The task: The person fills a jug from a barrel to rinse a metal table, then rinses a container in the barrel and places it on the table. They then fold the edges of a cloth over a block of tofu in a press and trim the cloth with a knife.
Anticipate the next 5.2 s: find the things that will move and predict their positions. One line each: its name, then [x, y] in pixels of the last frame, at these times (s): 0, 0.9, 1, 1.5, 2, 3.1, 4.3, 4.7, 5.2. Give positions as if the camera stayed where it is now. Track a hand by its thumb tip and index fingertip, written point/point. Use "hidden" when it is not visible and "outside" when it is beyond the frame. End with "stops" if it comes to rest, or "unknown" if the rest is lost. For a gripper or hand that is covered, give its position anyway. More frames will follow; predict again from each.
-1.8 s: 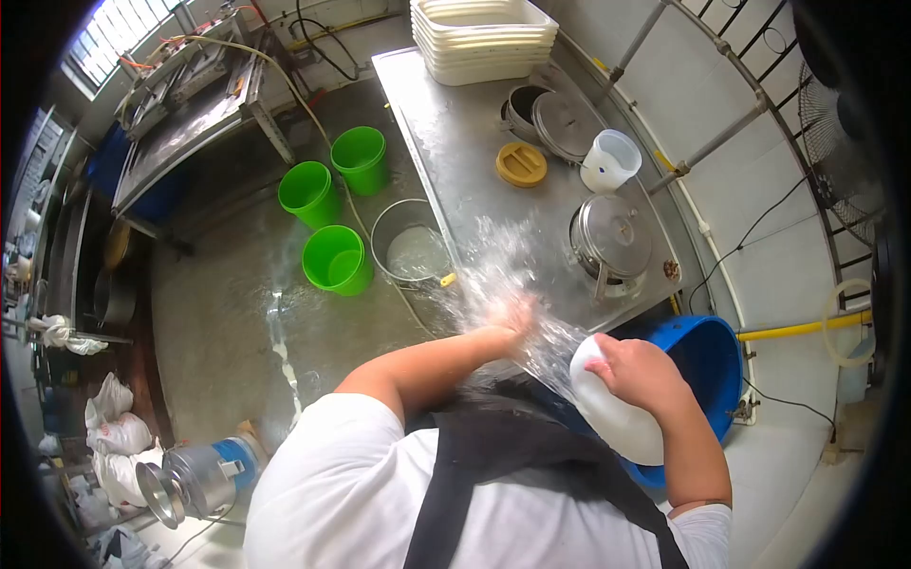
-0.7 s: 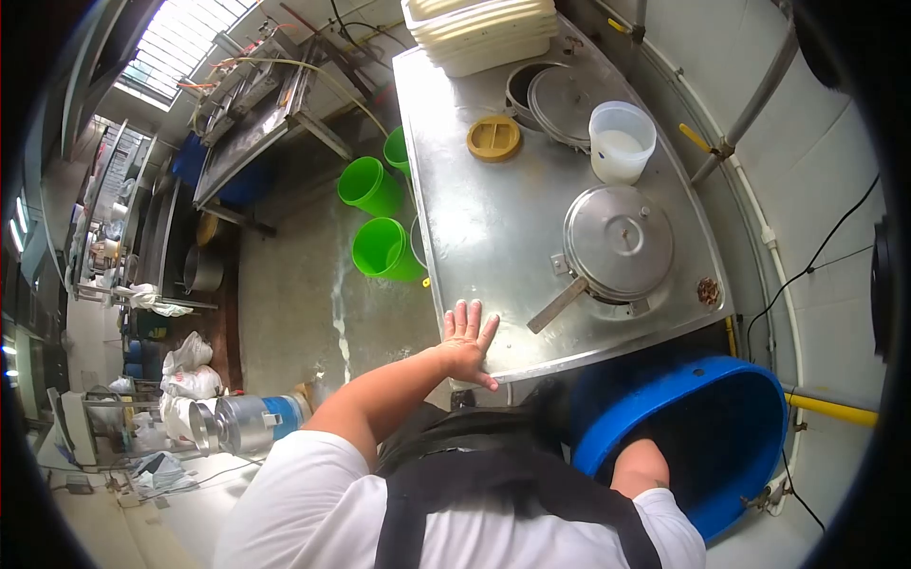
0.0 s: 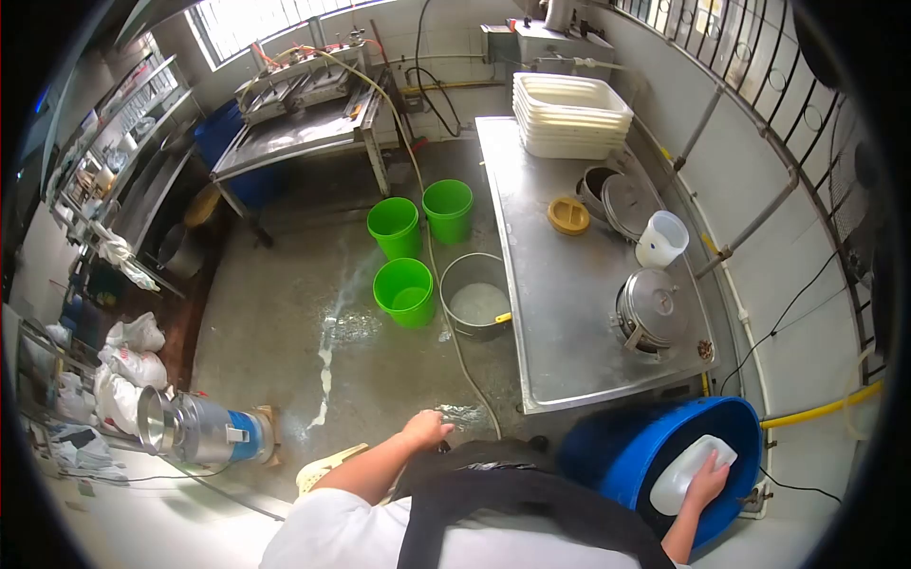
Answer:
white plastic jug: [689, 475] [465, 375] [459, 362] [419, 180] [380, 216] [286, 207] [186, 163] [209, 117] [245, 135]
left hand: [452, 426]/[439, 418] [320, 466]/[318, 471] [311, 468]/[310, 473] [250, 339]/[249, 344] [258, 377]/[261, 388] [206, 330]/[205, 342] [160, 220]/[158, 224] [166, 186]/[162, 187] [180, 170]/[169, 172]
right hand: [716, 448]/[718, 458] [444, 334]/[458, 324] [427, 311]/[443, 308] [378, 140]/[392, 143] [365, 188]/[376, 171] [271, 192]/[280, 188] [180, 155]/[184, 154] [201, 119]/[204, 115] [235, 136]/[239, 135]

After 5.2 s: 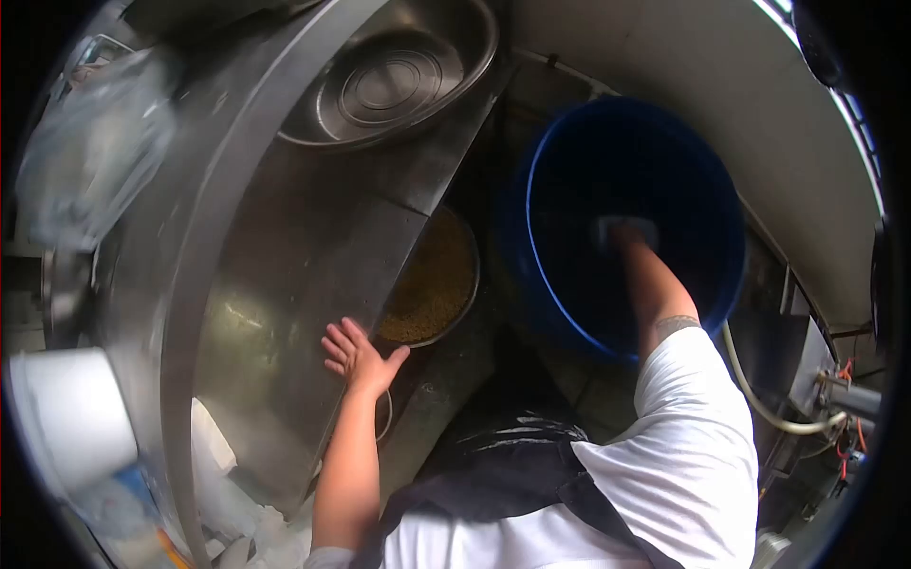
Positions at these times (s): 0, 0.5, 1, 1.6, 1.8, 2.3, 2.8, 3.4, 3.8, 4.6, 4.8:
white plastic jug: [625, 232] [602, 221] [568, 206] [446, 443] [384, 452] [602, 229] [659, 291] [700, 345] hidden hidden hidden
left hand: [405, 349]/[341, 318] [404, 347]/[340, 316] [394, 351]/[332, 323] [410, 370]/[391, 340] [346, 396]/[329, 374] [280, 471]/[269, 484] [419, 379]/[380, 340] [419, 358]/[368, 314] [412, 362]/[372, 318] [523, 532]/[520, 526] outside
right hand: [611, 238]/[613, 227] [517, 239]/[524, 233] [559, 209]/[562, 207] [363, 485]/[340, 443] [301, 471]/[293, 436] [499, 154]/[534, 90] [586, 327]/[604, 294] [608, 369]/[613, 363] [542, 459]/[547, 450] outside/[492, 568] outside

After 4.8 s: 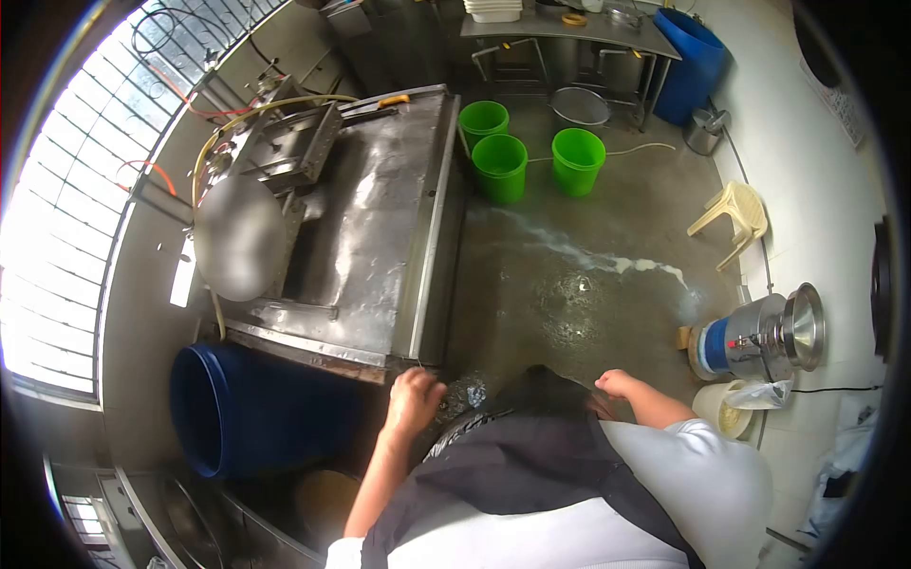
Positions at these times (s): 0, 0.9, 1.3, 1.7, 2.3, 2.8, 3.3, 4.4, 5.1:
press valve lever: hidden hidden hidden [271, 63] [271, 63] [268, 66] [268, 75] [258, 82] [258, 83]
left hand: [439, 380]/[432, 374] [458, 197]/[422, 190] [468, 198]/[435, 189] [462, 168]/[448, 186] [390, 128]/[378, 138] [324, 131]/[304, 138] stops
right hand: [594, 378]/[598, 385] [642, 281]/[644, 289] [625, 230]/[628, 237] [591, 147]/[596, 152] [425, 106]/[425, 110] [272, 68]/[270, 64] [261, 73]/[263, 74] [257, 81]/[257, 82] [425, 95]/[426, 99]

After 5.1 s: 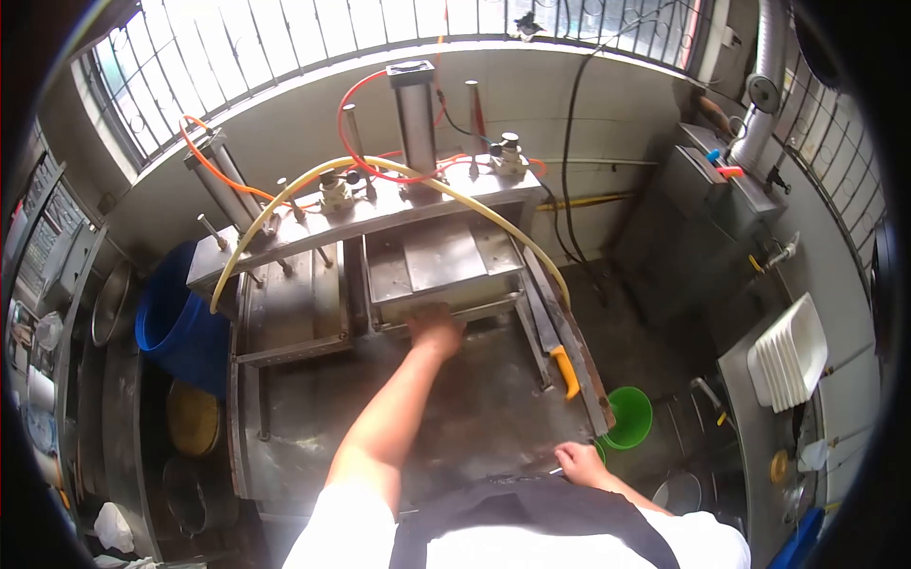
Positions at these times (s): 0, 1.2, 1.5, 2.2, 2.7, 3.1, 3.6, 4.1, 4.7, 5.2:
white rectangular plastic tub: [806, 346] [806, 346] [806, 346] [806, 346] [806, 346] [801, 345] [799, 345] [812, 335] [657, 281] [243, 540]
metal mold tray with cloth-wrapped tofu: [444, 287] [469, 405] [465, 405] [470, 412] [460, 399] [465, 401] [473, 401] [470, 404] [481, 374] [481, 374]
left hand: [462, 321]/[439, 302] [414, 490]/[387, 471] [415, 489]/[388, 468] [421, 490]/[393, 466] [406, 476]/[384, 455] [413, 487]/[389, 463] [423, 487]/[395, 467] [415, 486]/[386, 467] outside outside
right hand: [559, 450]/[557, 448] [565, 443]/[569, 415] [519, 460]/[516, 432] [550, 485]/[556, 472] [718, 452]/[714, 455] [810, 388]/[809, 395] [811, 385]/[807, 382] [828, 358]/[821, 361] [727, 489]/[710, 467] outside

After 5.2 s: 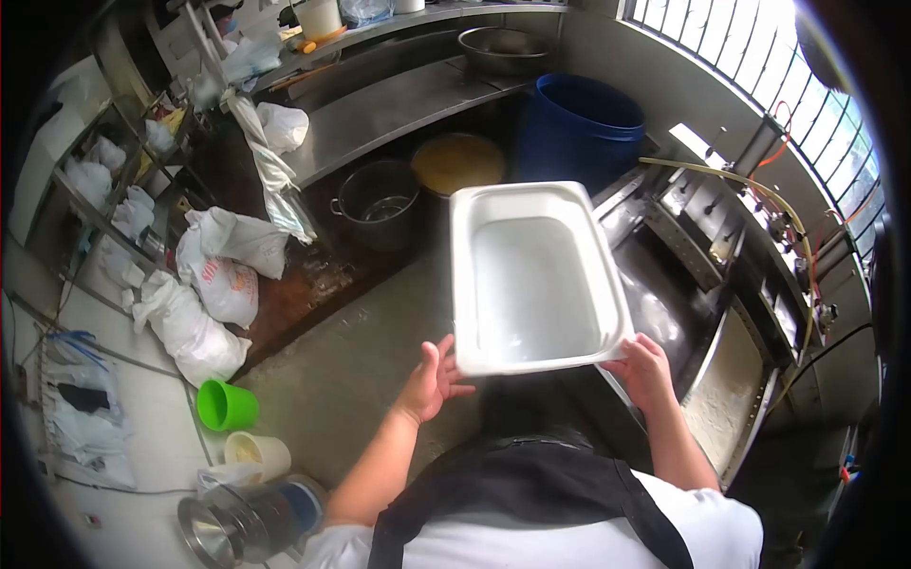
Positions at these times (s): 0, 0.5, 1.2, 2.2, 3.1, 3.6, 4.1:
white rectangular plastic tub: [535, 277] [462, 129] [602, 110] [569, 132] [591, 113] [594, 77] [484, 97]
large stainless steel bowl: [505, 50] [505, 50] [505, 50] [454, 65] [398, 129] [388, 110] [388, 110]
left hand: [427, 338]/[461, 335] [437, 184]/[439, 178] [482, 67]/[484, 75] [399, 79]/[400, 83] [373, 211]/[372, 212] [363, 197]/[366, 202] [470, 91]/[465, 81]
right hand: [627, 338]/[622, 337] [519, 170]/[527, 175] [593, 111]/[602, 121] [574, 117]/[591, 116] [610, 100]/[608, 112] [608, 85]/[605, 89] [529, 112]/[531, 115]

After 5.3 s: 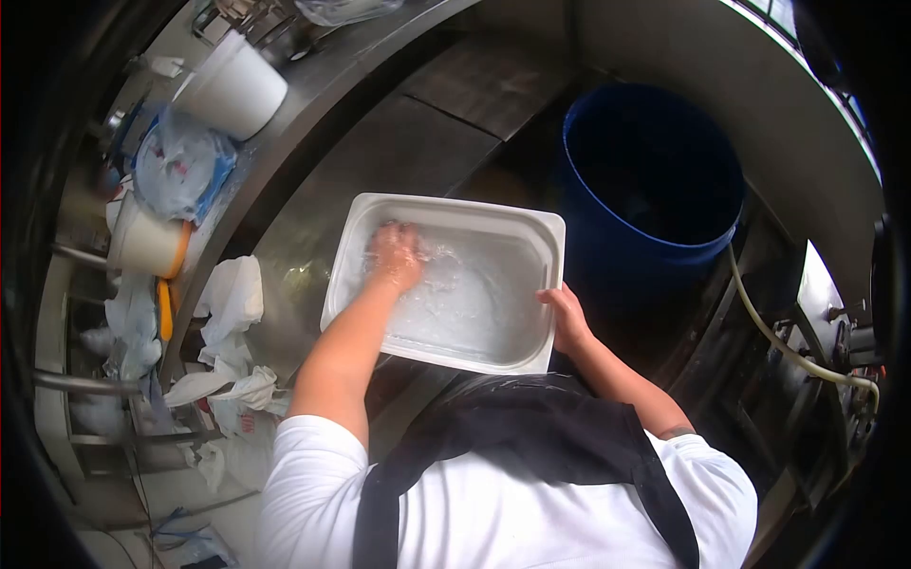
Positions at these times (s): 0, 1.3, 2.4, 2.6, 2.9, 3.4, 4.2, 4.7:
white rectangular plastic tub: [447, 282] [456, 299] [550, 423] [550, 445] [498, 457] [515, 452] [530, 420] [510, 441]
left hand: [427, 247]/[411, 219] [367, 289]/[381, 271] [510, 438]/[509, 422] [519, 384]/[513, 351] [549, 471]/[576, 454] [480, 395]/[471, 365] [437, 352]/[439, 319] [353, 487]/[339, 462]
right hand: [538, 291]/[531, 274] [577, 324]/[553, 316] [550, 507]/[595, 475] [545, 519]/[579, 489] [524, 524]/[539, 500] [526, 528]/[566, 500] [539, 512]/[565, 488] [574, 434]/[581, 415]

